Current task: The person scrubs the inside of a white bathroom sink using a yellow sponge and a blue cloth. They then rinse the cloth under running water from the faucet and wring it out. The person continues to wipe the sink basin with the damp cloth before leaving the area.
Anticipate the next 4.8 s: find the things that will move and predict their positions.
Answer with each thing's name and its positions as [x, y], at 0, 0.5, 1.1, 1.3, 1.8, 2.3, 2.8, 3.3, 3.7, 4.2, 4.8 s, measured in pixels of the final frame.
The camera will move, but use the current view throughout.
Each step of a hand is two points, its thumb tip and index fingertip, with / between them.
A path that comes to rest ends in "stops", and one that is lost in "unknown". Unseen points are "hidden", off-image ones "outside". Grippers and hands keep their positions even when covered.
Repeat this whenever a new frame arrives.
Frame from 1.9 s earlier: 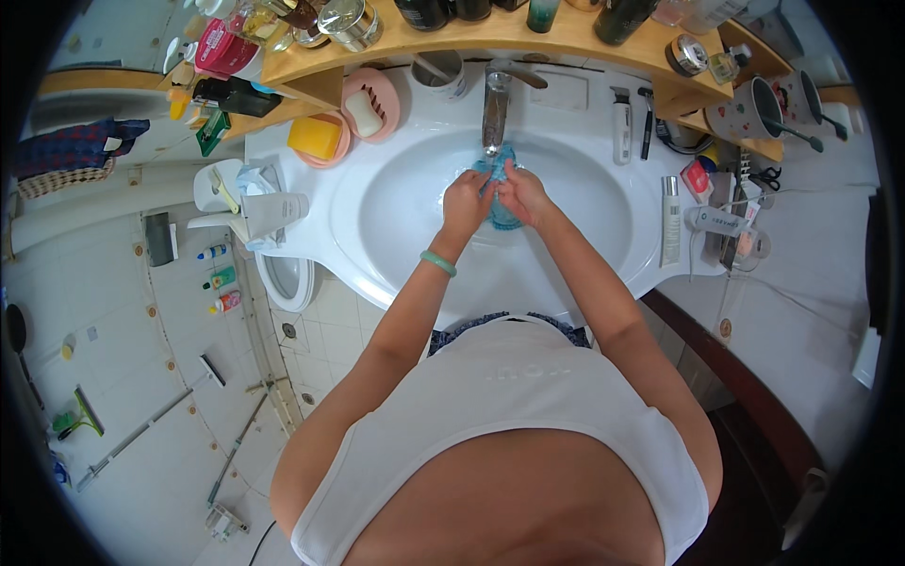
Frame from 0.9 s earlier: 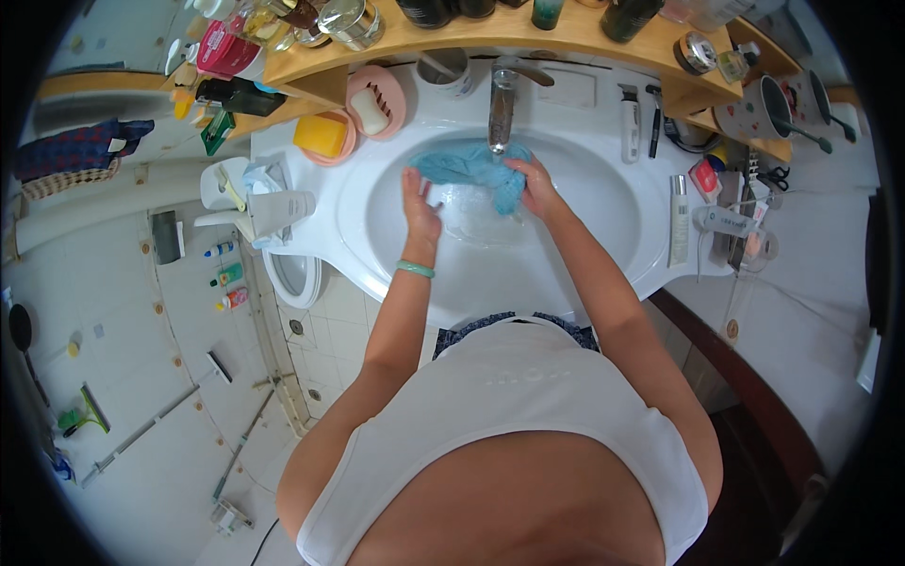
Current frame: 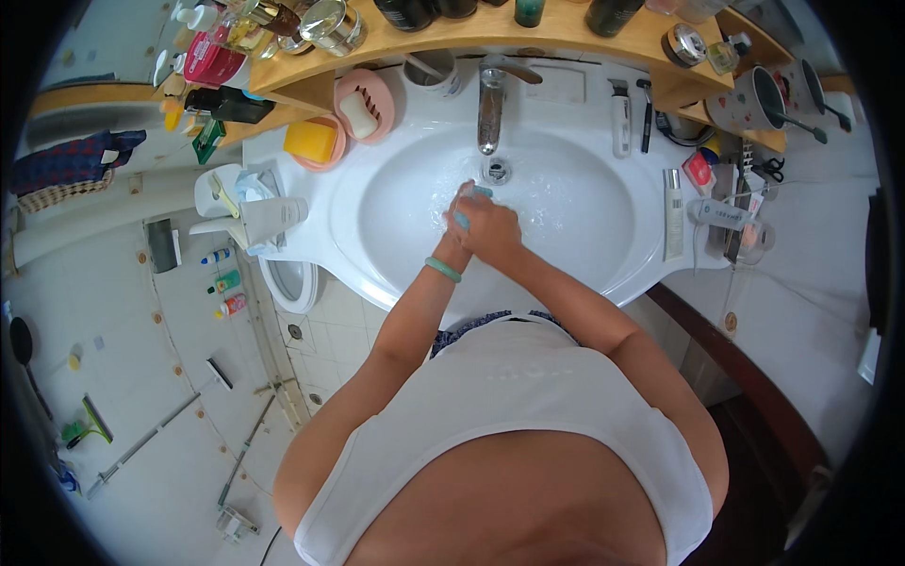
blue cloth: [472, 207] [463, 169] [523, 182] [458, 184] [524, 179] [503, 215] [448, 270] [461, 253] [489, 242] [499, 222] [518, 249]
left hand: [465, 181]/[484, 185] [437, 165]/[435, 158] [473, 159]/[466, 147] [411, 184]/[392, 176] [481, 163]/[479, 153] [492, 219]/[486, 194] [435, 237]/[424, 223] [438, 250]/[409, 234] [451, 255]/[432, 224] [510, 249]/[510, 224] [518, 247]/[531, 262]
right hand: [454, 216]/[465, 208] [484, 156]/[491, 138] [563, 176]/[575, 166] [505, 172]/[515, 152] [567, 169]/[575, 159] [543, 209]/[543, 192] [536, 107]/[528, 77] [469, 268]/[468, 210] [498, 241]/[478, 220] [512, 211]/[511, 178] [522, 232]/[524, 205]

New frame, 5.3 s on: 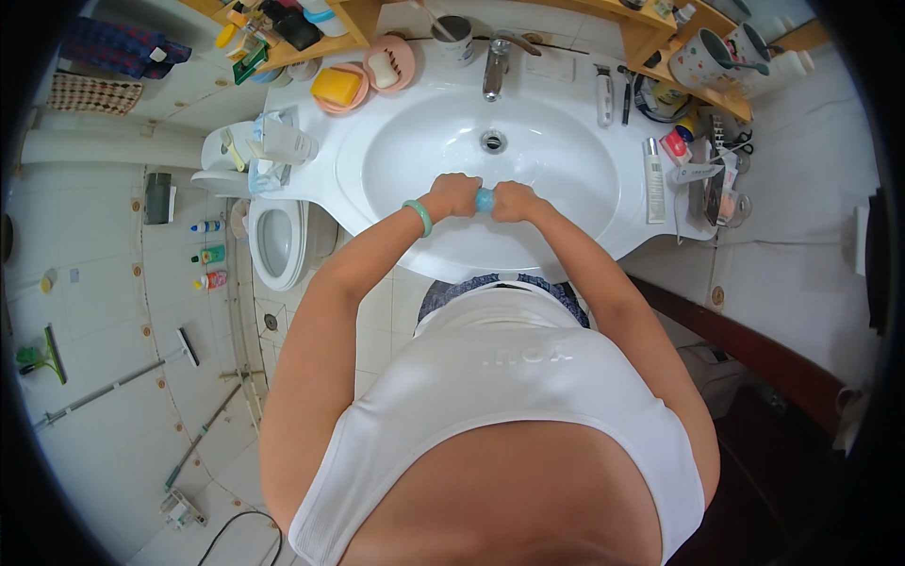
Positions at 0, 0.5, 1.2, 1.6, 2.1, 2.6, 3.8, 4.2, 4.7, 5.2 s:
blue cloth: [485, 201] [487, 203] [497, 175] [482, 180] [492, 152] [486, 155] [512, 201] [564, 253] [639, 359] [661, 386]
left hand: [467, 209]/[474, 191] [472, 198]/[477, 187] [494, 202]/[488, 205] [471, 201]/[459, 197] [471, 154]/[469, 150] [462, 158]/[459, 150] [482, 165]/[488, 164] [564, 203]/[580, 226] [664, 348]/[653, 358] [692, 194]/[666, 161]
right hand: [502, 215]/[505, 211] [491, 224]/[499, 220] [506, 162]/[499, 148] [506, 178]/[502, 171] [497, 179]/[505, 174] [481, 177]/[495, 159] [533, 188]/[537, 174] [608, 262]/[581, 245] [660, 358]/[653, 345] [679, 396]/[677, 385]

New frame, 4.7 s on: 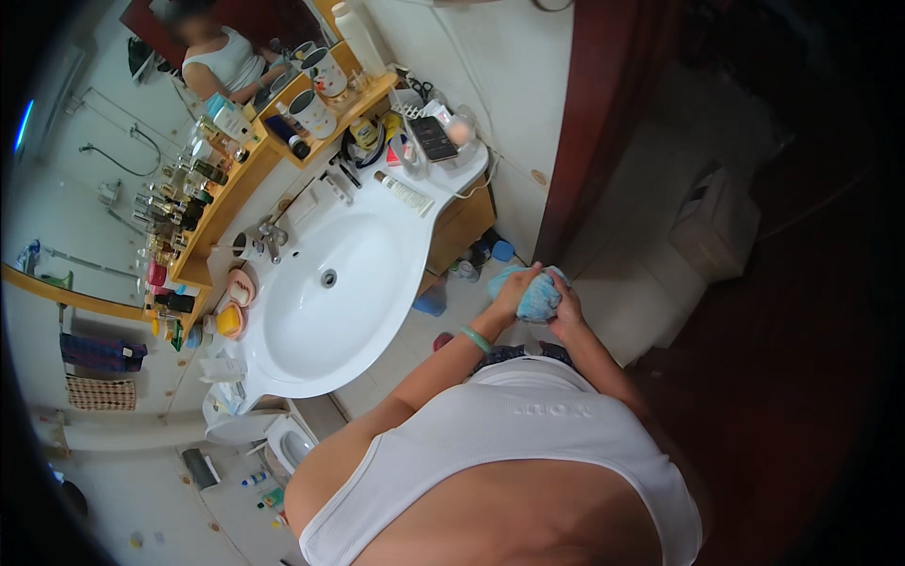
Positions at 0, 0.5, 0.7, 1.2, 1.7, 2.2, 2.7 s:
blue cloth: [534, 294] [614, 284] [638, 276] [664, 249] [713, 217] [688, 137] [702, 73]
black smartphone: [431, 137] [434, 136] [432, 131] hidden hidden hidden [633, 107]
left hand: [536, 264]/[545, 280] [437, 161]/[404, 169] [443, 152]/[405, 159] [441, 143]/[416, 142] [459, 217]/[438, 223] [625, 255]/[603, 269] [635, 125]/[609, 130]
right hand: [553, 273]/[539, 272] [639, 270]/[631, 265] [663, 265]/[654, 260] [685, 239]/[676, 236] [724, 204]/[717, 204] [702, 131]/[685, 126] [722, 73]/[706, 71]

